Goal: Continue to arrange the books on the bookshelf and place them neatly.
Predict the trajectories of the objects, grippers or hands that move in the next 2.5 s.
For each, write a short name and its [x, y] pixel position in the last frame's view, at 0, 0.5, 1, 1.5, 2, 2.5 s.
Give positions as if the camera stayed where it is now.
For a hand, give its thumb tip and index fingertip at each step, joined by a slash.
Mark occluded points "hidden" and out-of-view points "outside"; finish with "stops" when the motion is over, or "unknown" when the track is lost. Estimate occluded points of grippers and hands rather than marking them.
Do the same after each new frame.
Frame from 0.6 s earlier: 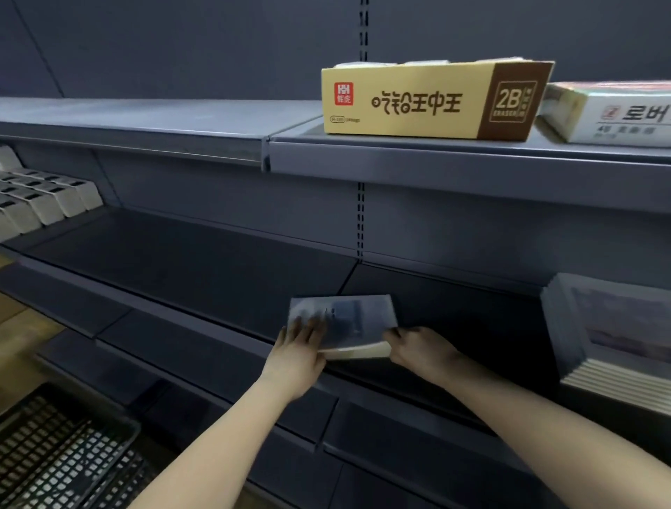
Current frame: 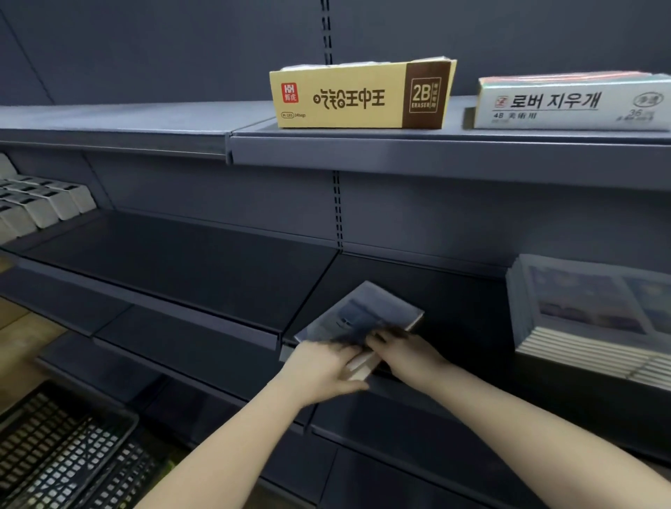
small stack of blue-grey notebooks: [359, 324] [385, 333] [441, 320] [600, 321] outside outside
left hand: [366, 382]/[361, 355] [399, 393]/[376, 388] [396, 378]/[427, 344] [569, 348]/[623, 334] [646, 405]/[645, 372] outside
right hand: [384, 351]/[365, 331] [405, 381]/[396, 368] [498, 356]/[467, 347] outside/[641, 371] outside outside

